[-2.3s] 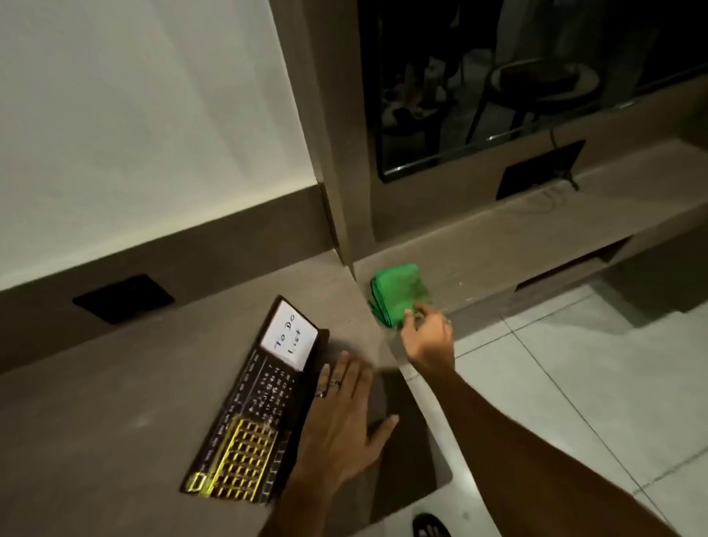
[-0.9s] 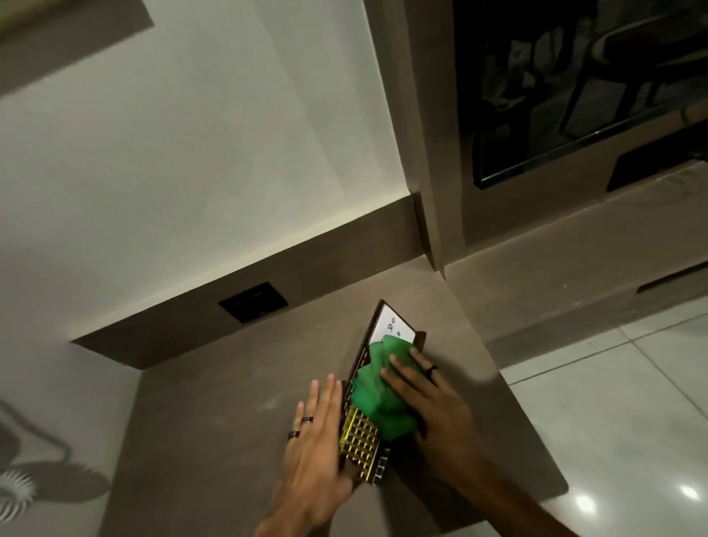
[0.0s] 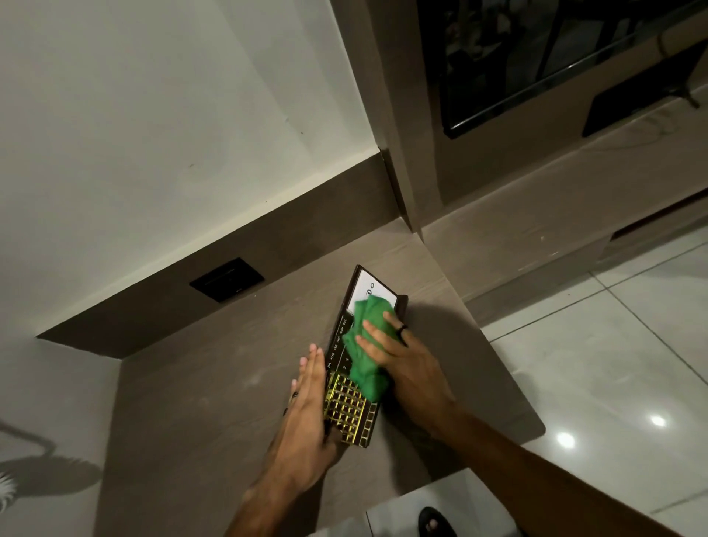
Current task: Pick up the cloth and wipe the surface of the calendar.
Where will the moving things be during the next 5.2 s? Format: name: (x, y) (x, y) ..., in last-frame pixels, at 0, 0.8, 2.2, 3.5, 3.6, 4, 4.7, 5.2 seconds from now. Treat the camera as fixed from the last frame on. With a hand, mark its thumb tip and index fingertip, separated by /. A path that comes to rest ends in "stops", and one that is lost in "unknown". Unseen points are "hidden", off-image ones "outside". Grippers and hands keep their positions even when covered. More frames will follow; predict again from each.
green cloth: (371, 345) (412, 293) (375, 446) (348, 362) (358, 346) (342, 335) (366, 389) (380, 359)
brown and gold desk calendar with to-do list note: (360, 357) (360, 357) (360, 357) (346, 356) stops
left hand: (339, 427)/(315, 346) (335, 427)/(312, 345) (346, 422)/(313, 345) (334, 432)/(316, 362) (336, 426)/(317, 359) (335, 428)/(315, 363) (334, 427)/(315, 355) (335, 427)/(313, 354)
right hand: (382, 374)/(361, 342) (420, 307)/(407, 278) (388, 496)/(367, 451) (367, 402)/(344, 364) (367, 392)/(350, 347) (334, 365)/(325, 348) (376, 427)/(350, 387) (382, 390)/(367, 342)

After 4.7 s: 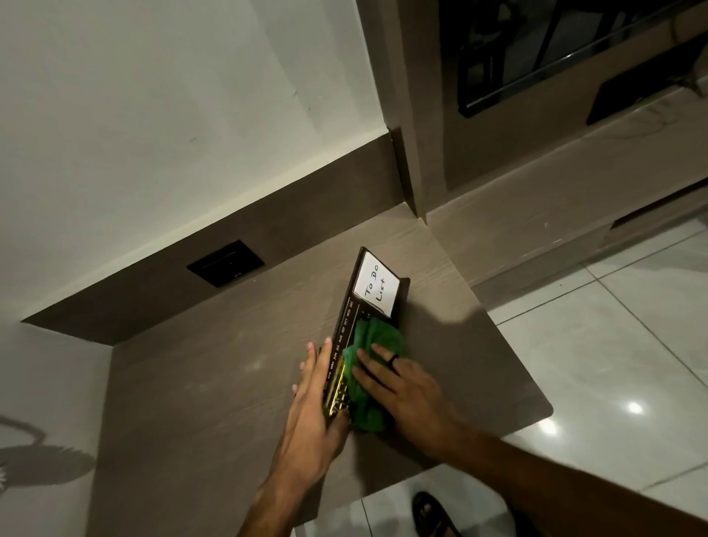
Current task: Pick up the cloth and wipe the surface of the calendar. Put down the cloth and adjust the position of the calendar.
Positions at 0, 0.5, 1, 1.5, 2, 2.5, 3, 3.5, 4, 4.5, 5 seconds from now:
green cloth: (373, 372) (388, 342) (355, 328) (365, 247) (407, 294) (399, 348) (416, 294) (400, 371) (394, 421) (470, 246) (465, 244)
left hand: (343, 410)/(325, 336) (345, 409)/(323, 335) (342, 416)/(322, 339) (343, 414)/(326, 336) (345, 413)/(326, 337) (348, 411)/(328, 336) (346, 411)/(326, 334) (352, 414)/(325, 335) (368, 395)/(314, 330) (483, 350)/(452, 303) (484, 354)/(451, 308)
right hand: (384, 411)/(358, 370) (390, 374)/(375, 325) (372, 330)/(366, 303) (394, 269)/(366, 235) (430, 318)/(405, 287) (415, 392)/(394, 356) (411, 313)/(411, 297) (401, 417)/(392, 392) (421, 419)/(378, 399) (494, 256)/(481, 226) (488, 271)/(464, 239)

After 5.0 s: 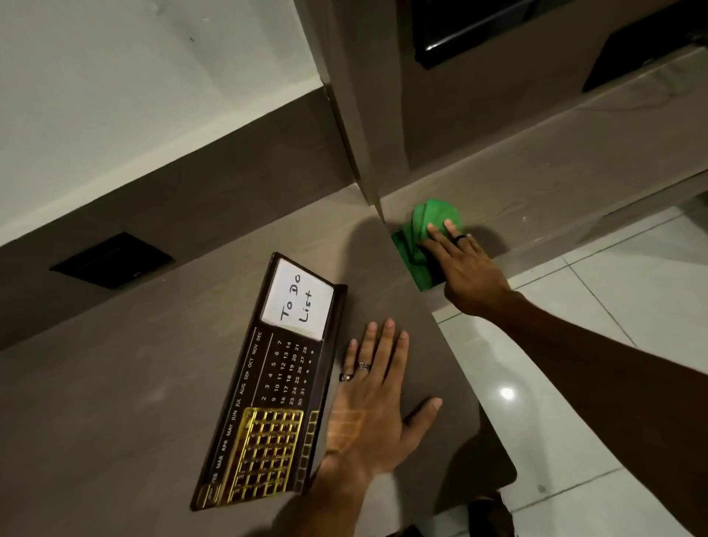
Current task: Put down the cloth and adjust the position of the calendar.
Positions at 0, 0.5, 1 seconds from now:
brown and gold desk calendar with to-do list note: (274, 383) (274, 383) (231, 384)
left hand: (438, 396)/(402, 330) (390, 406)/(348, 330) (234, 474)/(174, 388)
right hand: (453, 277)/(426, 234) (362, 307)/(337, 244) (330, 360)/(324, 299)

